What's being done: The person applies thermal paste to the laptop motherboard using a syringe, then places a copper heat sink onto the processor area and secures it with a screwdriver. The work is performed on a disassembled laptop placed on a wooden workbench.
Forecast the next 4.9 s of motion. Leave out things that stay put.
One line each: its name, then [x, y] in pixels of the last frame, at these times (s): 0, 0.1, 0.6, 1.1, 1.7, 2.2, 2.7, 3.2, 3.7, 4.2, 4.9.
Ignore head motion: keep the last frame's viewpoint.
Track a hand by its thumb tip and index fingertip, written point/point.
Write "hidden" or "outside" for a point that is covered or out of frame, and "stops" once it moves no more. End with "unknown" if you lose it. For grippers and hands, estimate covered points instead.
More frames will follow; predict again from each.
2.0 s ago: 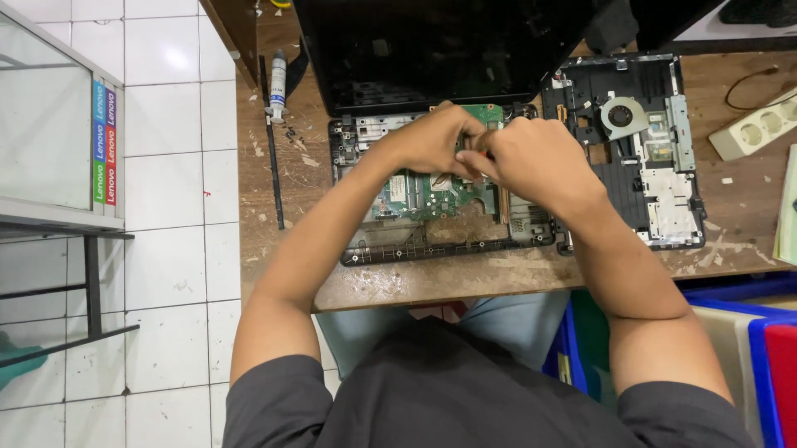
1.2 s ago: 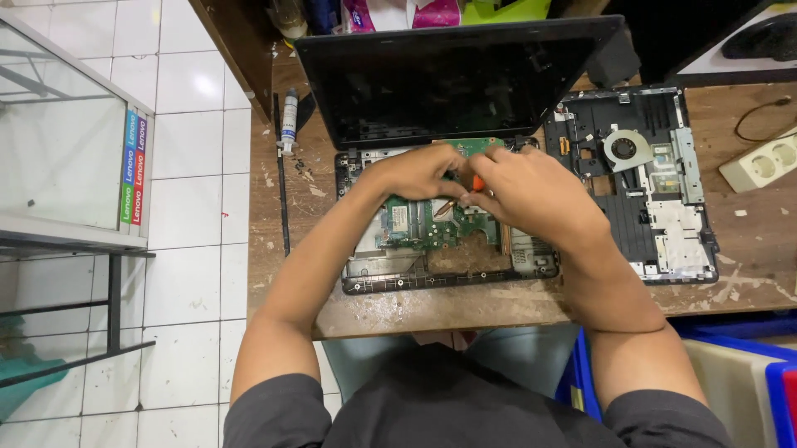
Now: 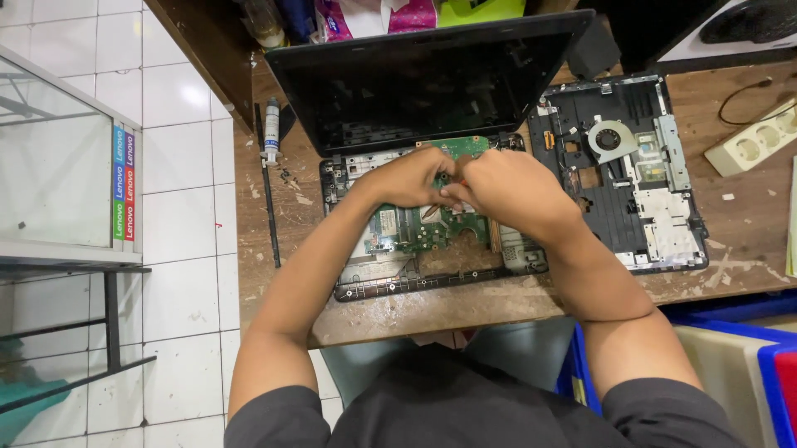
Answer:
orange-handled screwdriver: [458, 174] [456, 176] [517, 155] [502, 157] [497, 156] [494, 161] [491, 169] [503, 160] [491, 166] [493, 167] [497, 171]
left hand: [458, 213]/[460, 202] [459, 215]/[460, 204] [448, 192]/[461, 182] [447, 189]/[459, 182] [446, 188]/[468, 185] [446, 188]/[467, 186] [489, 190]/[491, 162] [488, 181]/[495, 174] [496, 188]/[489, 169] [493, 192]/[493, 170] [501, 198]/[501, 171]
right hand: [454, 187]/[481, 190] [457, 188]/[483, 194] [514, 159]/[527, 155] [501, 161]/[509, 155] [499, 162]/[505, 155] [494, 166]/[508, 164] [489, 162]/[518, 169] [508, 165]/[515, 155] [495, 169]/[518, 169] [494, 155]/[521, 162] [499, 155]/[528, 173]

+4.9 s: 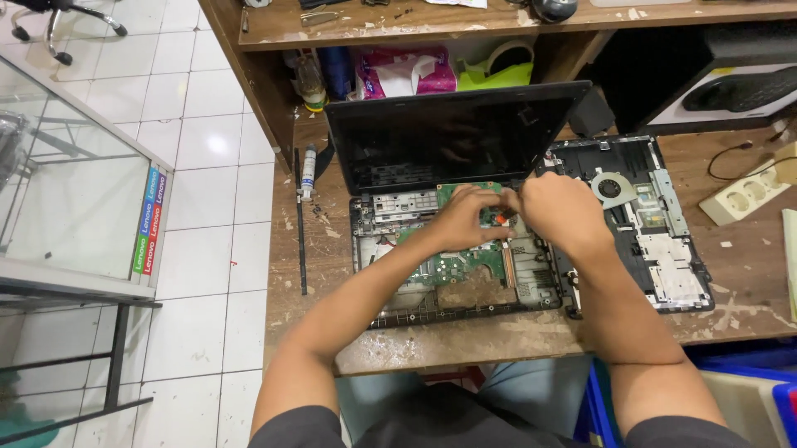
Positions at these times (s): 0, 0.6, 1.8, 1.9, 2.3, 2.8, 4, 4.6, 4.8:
orange-handled screwdriver: [508, 212] [504, 215] [507, 202] [524, 181] [540, 208] [533, 185] [527, 190] [529, 187] [538, 185]
left hand: [512, 236]/[512, 213] [500, 234]/[501, 225] [502, 232]/[497, 214] [495, 236]/[492, 213] [495, 241]/[486, 215] [491, 241]/[482, 228] [453, 193]/[469, 198] [454, 192]/[472, 197] [449, 188]/[468, 191]
right hand: [511, 198]/[537, 215] [495, 212]/[525, 221] [510, 208]/[503, 192] [521, 190]/[520, 157] [544, 176]/[527, 164] [513, 205]/[502, 198] [506, 211]/[494, 197] [505, 210]/[497, 191] [512, 210]/[510, 194]

